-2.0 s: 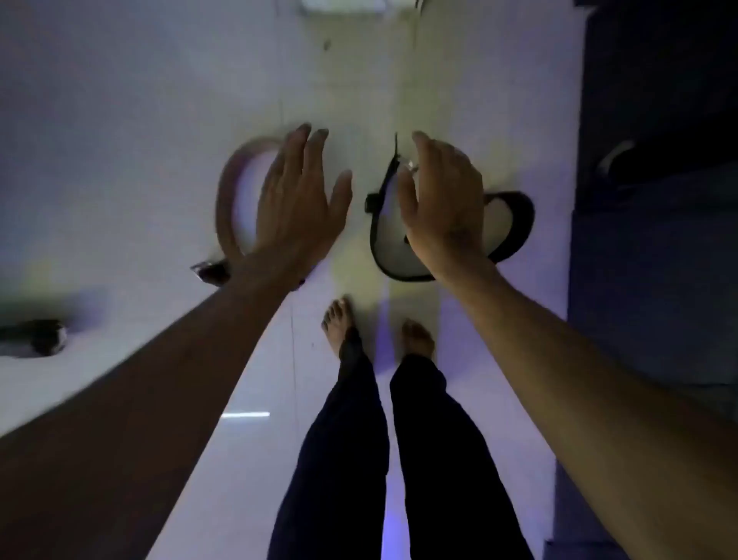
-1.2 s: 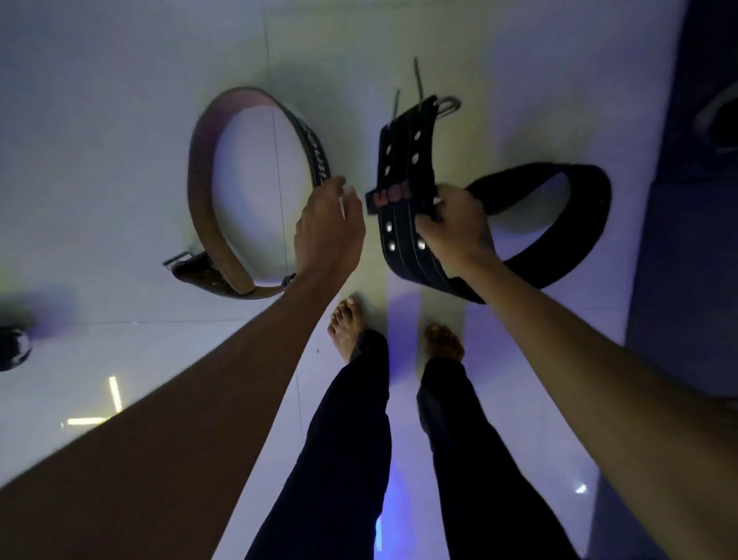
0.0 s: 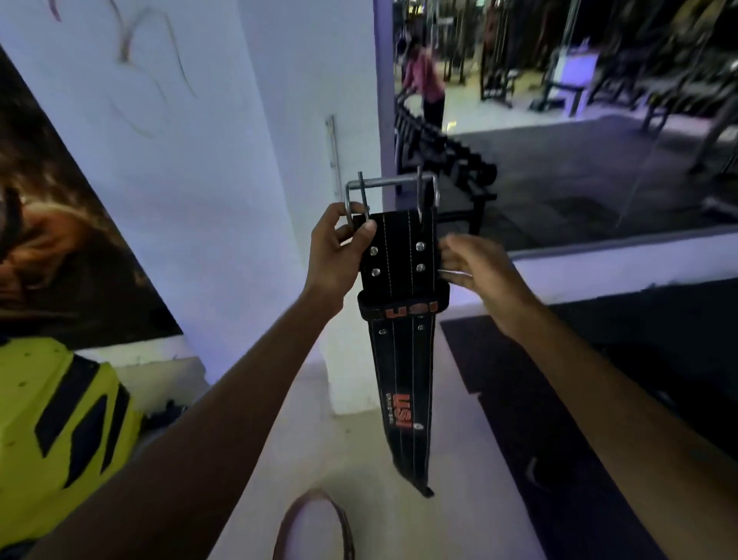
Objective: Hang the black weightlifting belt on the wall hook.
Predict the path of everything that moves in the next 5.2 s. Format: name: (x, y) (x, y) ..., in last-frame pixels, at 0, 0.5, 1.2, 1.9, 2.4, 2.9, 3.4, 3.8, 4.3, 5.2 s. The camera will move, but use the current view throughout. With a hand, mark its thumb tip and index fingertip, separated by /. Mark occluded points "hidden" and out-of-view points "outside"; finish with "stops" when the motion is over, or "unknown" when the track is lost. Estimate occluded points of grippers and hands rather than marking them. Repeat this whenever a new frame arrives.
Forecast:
black USI weightlifting belt: (402, 341) (356, 257) (363, 182) (338, 151) (317, 109) (335, 150) (355, 177) (374, 207) (387, 204) (411, 166)
left hand: (370, 226)/(364, 220) outside outside outside outside (325, 220)/(321, 220) (345, 232)/(352, 216) (267, 73)/(296, 87) outside outside
right hand: (444, 242)/(431, 256) (403, 47)/(392, 39) (365, 259)/(386, 272) (398, 22)/(419, 42) outside outside outside outside outside outside

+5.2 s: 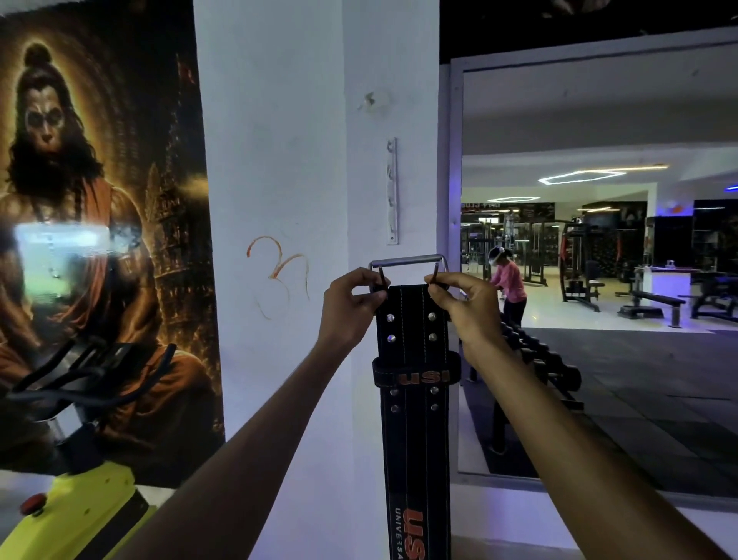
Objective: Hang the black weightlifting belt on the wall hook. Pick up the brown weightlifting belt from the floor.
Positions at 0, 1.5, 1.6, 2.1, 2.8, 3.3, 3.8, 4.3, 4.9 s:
black USI weightlifting belt: (415, 413) (388, 305) (387, 302) (389, 305) (390, 305) (390, 317) stops
left hand: (377, 297)/(383, 290) (376, 243)/(375, 228) (375, 239)/(374, 224) (379, 245)/(375, 232) (380, 245)/(374, 242) (368, 276)/(364, 266) (293, 451)/(293, 440) outside outside
right hand: (434, 290)/(429, 279) (402, 237)/(404, 232) (401, 233)/(403, 229) (403, 240)/(409, 236) (403, 243)/(413, 236) (399, 284)/(397, 274) (340, 454)/(335, 441) outside outside

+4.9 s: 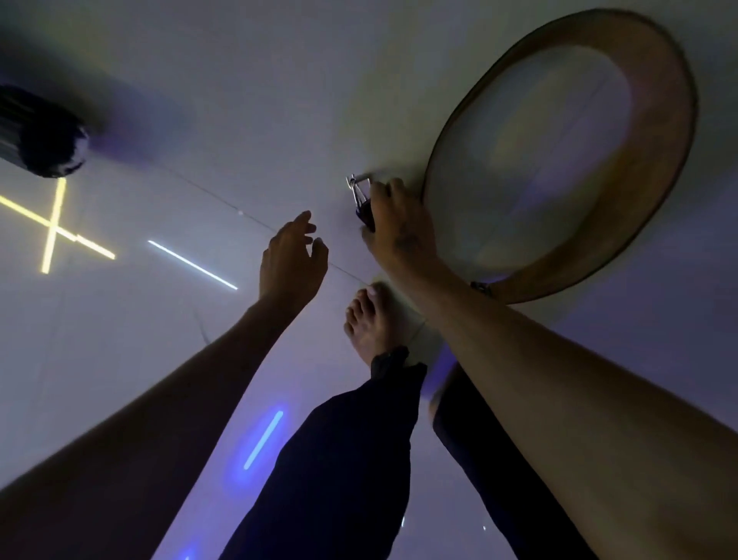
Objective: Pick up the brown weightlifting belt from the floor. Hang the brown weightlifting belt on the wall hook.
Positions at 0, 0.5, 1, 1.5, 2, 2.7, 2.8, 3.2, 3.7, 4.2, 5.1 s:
brown Rishi Fitness weightlifting belt: (577, 173) outside hidden hidden hidden hidden hidden hidden hidden hidden hidden
left hand: (316, 242)/(309, 214) (679, 297)/(565, 190) unknown
right hand: (366, 236)/(376, 201) (702, 352)/(721, 293) unknown

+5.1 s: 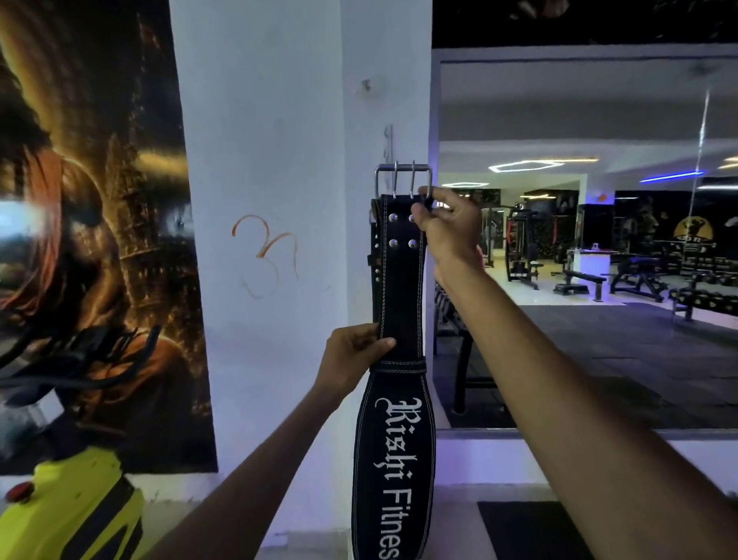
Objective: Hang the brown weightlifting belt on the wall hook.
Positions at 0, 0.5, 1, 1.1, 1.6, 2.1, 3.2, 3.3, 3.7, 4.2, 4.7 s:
brown Rishi Fitness weightlifting belt: (398, 381) (398, 402) (401, 416) (401, 423) (407, 411) (420, 359) (393, 270) (393, 266) (388, 253) stops
left hand: (392, 342)/(396, 333) (388, 457)/(389, 449) (390, 478)/(387, 475) (384, 427)/(379, 441) (399, 255)/(385, 239) (405, 250)/(396, 230) (386, 196)/(388, 183) (385, 190)/(386, 171) (383, 176)/(374, 158) (385, 167)/(374, 152) (384, 169)/(374, 157)
right hand: (414, 213)/(421, 195) (420, 224)/(426, 205) (415, 244)/(421, 226) (417, 250)/(422, 233) (420, 257)/(440, 246) (425, 250)/(427, 227) (400, 189)/(399, 182) (398, 179)/(398, 176) (394, 166)/(395, 164) (392, 156)/(392, 158) (388, 160)/(391, 162)

